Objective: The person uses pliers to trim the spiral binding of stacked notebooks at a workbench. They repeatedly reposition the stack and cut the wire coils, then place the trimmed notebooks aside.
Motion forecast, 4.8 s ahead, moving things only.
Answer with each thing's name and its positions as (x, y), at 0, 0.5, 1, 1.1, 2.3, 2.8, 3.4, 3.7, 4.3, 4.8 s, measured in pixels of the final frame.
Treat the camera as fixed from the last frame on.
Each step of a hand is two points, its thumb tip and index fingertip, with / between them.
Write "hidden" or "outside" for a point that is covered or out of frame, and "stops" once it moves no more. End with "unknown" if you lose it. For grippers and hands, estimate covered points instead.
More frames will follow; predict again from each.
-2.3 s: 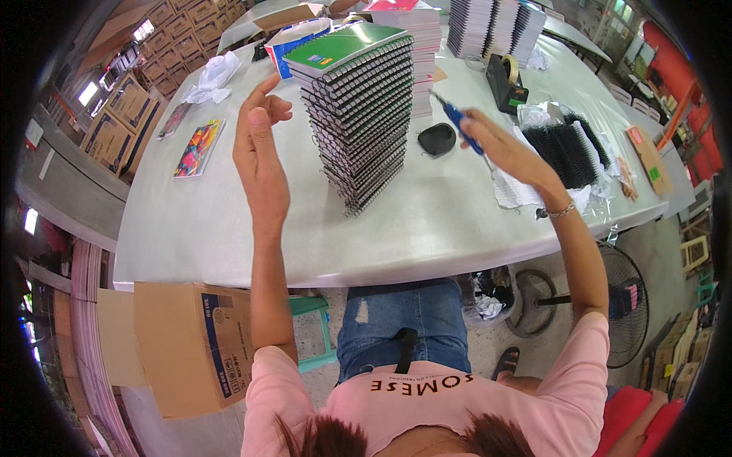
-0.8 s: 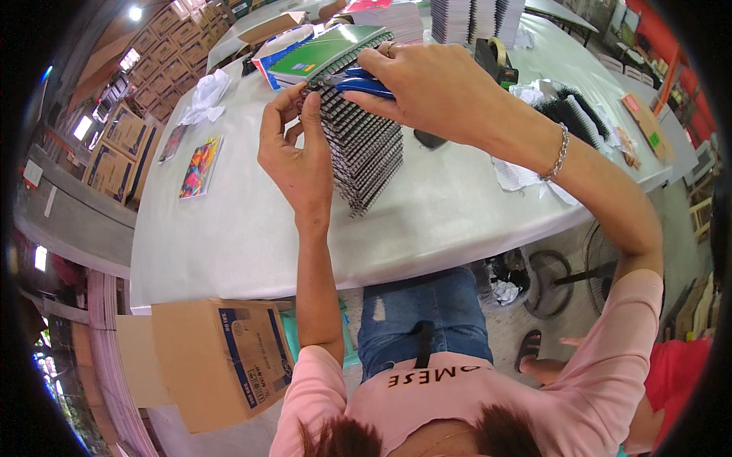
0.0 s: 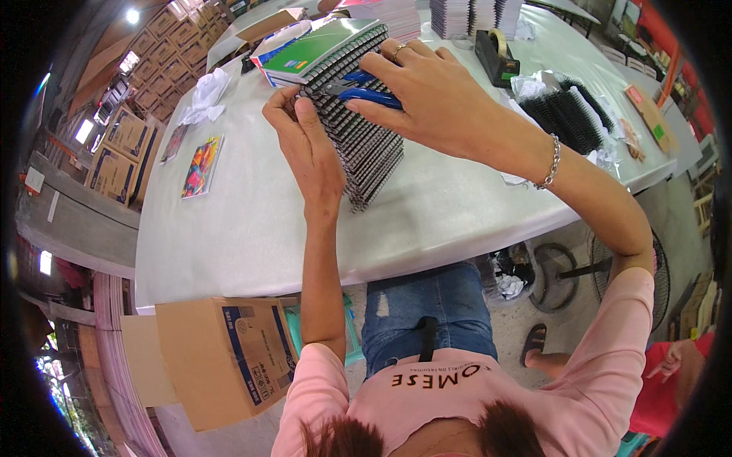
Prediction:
blue-handled cutting pliers: (360, 90) (355, 88) (371, 91) (365, 92) (376, 103) (371, 112) (370, 116) (369, 119) (374, 124) (387, 128)
bunch of black wire coil offcuts: (291, 105) (295, 108) (293, 114) (295, 119) (293, 131) (310, 136) (312, 144) (313, 144) (316, 150) (310, 155)
left hand: (298, 96)/(298, 88) (304, 95)/(302, 94) (299, 100)/(300, 96) (304, 101)/(305, 99) (302, 111)/(305, 112) (319, 116)/(317, 117) (321, 124)/(318, 121) (322, 124)/(321, 126) (325, 132)/(323, 131) (314, 137)/(318, 135)
right hand: (358, 108)/(368, 64) (349, 105)/(372, 75) (367, 109)/(375, 65) (364, 109)/(372, 67) (372, 121)/(389, 92) (369, 130)/(387, 106) (365, 136)/(375, 98) (365, 134)/(384, 110) (370, 142)/(384, 108) (382, 147)/(394, 110)

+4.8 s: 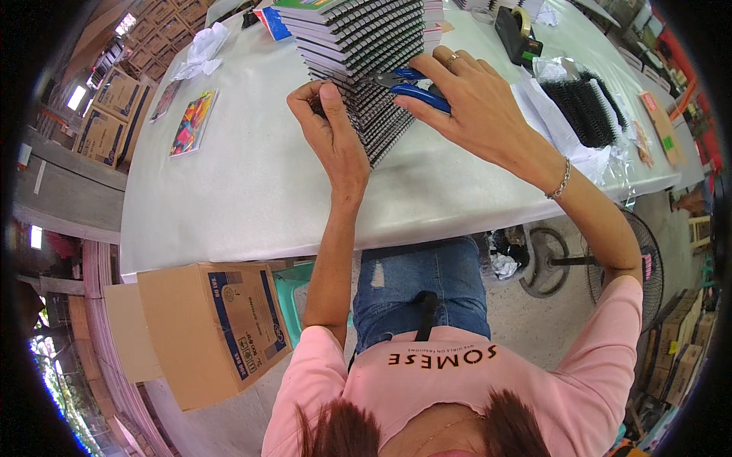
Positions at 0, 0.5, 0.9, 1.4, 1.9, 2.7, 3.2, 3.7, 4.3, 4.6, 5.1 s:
blue-handled cutting pliers: (407, 85) (395, 88) (404, 93) (402, 95) (398, 101) (405, 106) (403, 109) (396, 111) (404, 115) (399, 117) (400, 121)
bunch of black wire coil offcuts: (317, 106) (323, 109) (329, 111) (324, 116) (328, 120) (328, 128) (334, 128) (338, 128) (327, 132) (340, 134) (341, 136)
left hand: (324, 86)/(327, 86) (333, 91)/(331, 82) (344, 93)/(331, 83) (338, 96)/(330, 93) (347, 105)/(332, 97) (337, 104)/(334, 99) (348, 108)/(342, 106) (353, 112)/(341, 104) (333, 112)/(336, 108) (352, 118)/(346, 112) (354, 122)/(343, 114)
right hand: (401, 104)/(417, 66) (390, 105)/(409, 81) (401, 112)/(416, 77) (395, 116)/(413, 90) (393, 121)/(408, 87) (399, 126)/(409, 89) (395, 125)/(408, 101) (393, 129)/(405, 93) (399, 133)/(411, 100) (393, 133)/(406, 106) (396, 140)/(411, 108)

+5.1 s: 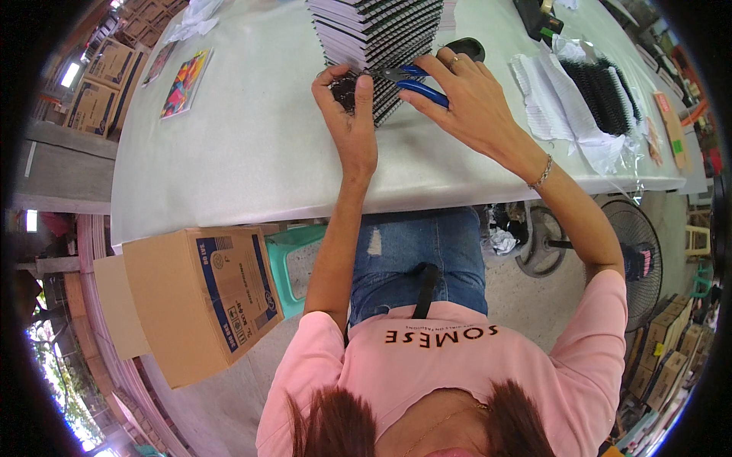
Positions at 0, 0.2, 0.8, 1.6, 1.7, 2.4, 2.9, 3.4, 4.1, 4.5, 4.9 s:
blue-handled cutting pliers: (411, 79) (407, 79) (416, 82) (407, 95) (406, 93) (413, 97) (400, 98) (408, 103) (413, 106) (403, 105) (405, 110)
bunch of black wire coil offcuts: (344, 91) (346, 93) (338, 93) (339, 101) (342, 101) (336, 105) (345, 108) (333, 111) (333, 114) (347, 124) (346, 123)
left hand: (359, 76)/(347, 68) (364, 81)/(352, 74) (349, 80)/(338, 72) (355, 90)/(334, 79) (362, 91)/(340, 78) (348, 91)/(338, 86) (364, 97)/(348, 88) (337, 97)/(344, 95) (344, 102)/(338, 96) (369, 106)/(351, 97) (363, 105)/(347, 98)
right hand: (404, 98)/(423, 66) (401, 97)/(417, 66) (408, 101)/(424, 69) (403, 112)/(417, 76) (402, 112)/(416, 77) (398, 111)/(415, 84) (392, 114)/(407, 82) (399, 121)/(415, 89) (400, 119)/(416, 94) (396, 123)/(410, 91) (394, 123)/(407, 98)

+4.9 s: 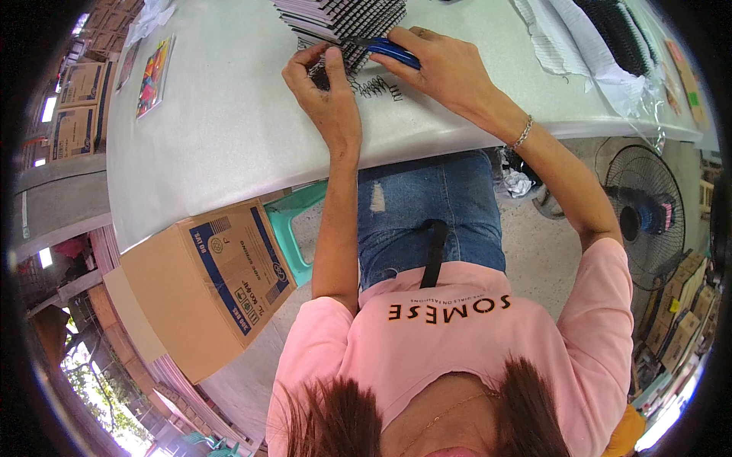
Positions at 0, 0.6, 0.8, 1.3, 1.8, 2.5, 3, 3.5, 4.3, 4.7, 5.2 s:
blue-handled cutting pliers: (385, 49) (380, 52) (384, 54) (384, 55) (383, 59) (385, 59) (381, 62) (390, 63) (391, 66) (383, 69) (394, 68)
bunch of black wire coil offcuts: (320, 75) (325, 74) (323, 73) (332, 73) (332, 75) (336, 75) (335, 73) (341, 78) stops
left hand: (334, 52)/(318, 48) (345, 58)/(328, 52) (341, 57)/(324, 52) (352, 65)/(331, 57) (350, 63)/(332, 57) (352, 69)/(331, 61) (350, 67)/(330, 63) (354, 73)/(333, 62) (347, 78)/(334, 65) stops
right hand: (374, 66)/(387, 36) (375, 73)/(388, 39) (376, 73)/(391, 45) (381, 77)/(392, 42) (376, 76)/(387, 47) (380, 78)/(392, 46) (377, 78)/(391, 57) (386, 78)/(397, 49) (388, 83)/(400, 51) (381, 81)/(395, 60) (394, 81)/(400, 51)

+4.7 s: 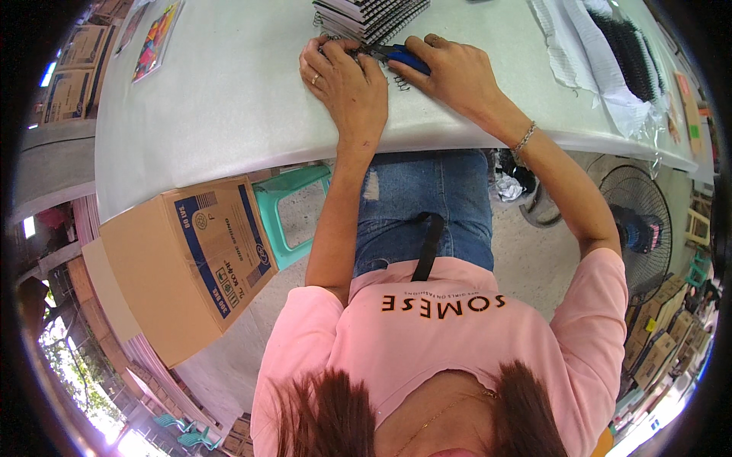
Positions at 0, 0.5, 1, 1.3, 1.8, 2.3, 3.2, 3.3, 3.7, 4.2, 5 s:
blue-handled cutting pliers: (399, 55) (410, 55) (436, 47) (501, 33) stops
bunch of black wire coil offcuts: (355, 56) (357, 57) (333, 54) (363, 68) (395, 81) (445, 57) hidden hidden hidden hidden hidden
left hand: (363, 57)/(348, 46) (363, 58)/(350, 48) (339, 50)/(327, 39) (338, 53)/(338, 45) (396, 90)/(368, 53) (404, 81)/(380, 43) (437, 106)/(435, 75) (437, 108)/(437, 79) (438, 112)/(440, 86) (437, 114)/(438, 88) (424, 107)/(432, 88)
right hand: (394, 67)/(410, 49) (407, 69)/(417, 41) (430, 57)/(447, 38) (448, 74)/(460, 24) (384, 116)/(381, 56) (431, 59)/(438, 43) (583, 170)/(571, 166) (591, 168)/(584, 164) (504, 53)/(502, 45) (555, 83)/(563, 74) (601, 142)/(607, 136)

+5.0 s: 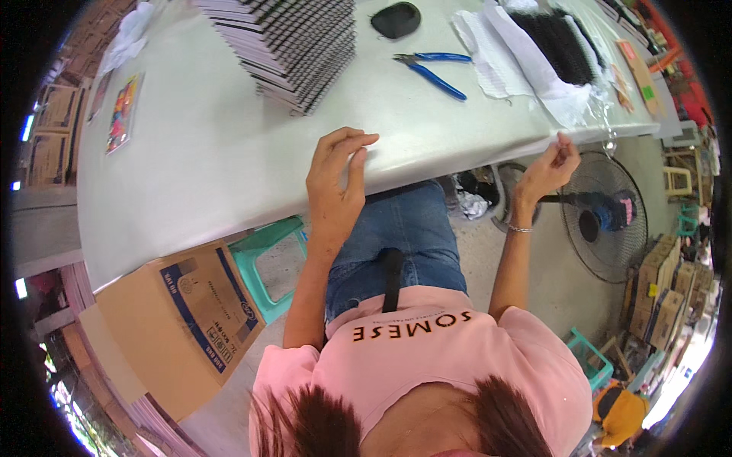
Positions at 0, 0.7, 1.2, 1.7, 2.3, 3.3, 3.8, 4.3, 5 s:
blue-handled cutting pliers: (427, 65) outside outside outside outside (282, 24) (296, 17) (293, 26) (303, 33)
left hand: (360, 156)/(365, 136) outside outside outside outside outside outside stops
right hand: (547, 139)/(552, 131) (404, 19)/outside (277, 18)/outside (274, 12)/outside (285, 18)/outside (291, 21)/(292, 30) (294, 41)/(312, 14) (300, 54)/outside (304, 59)/(325, 16)

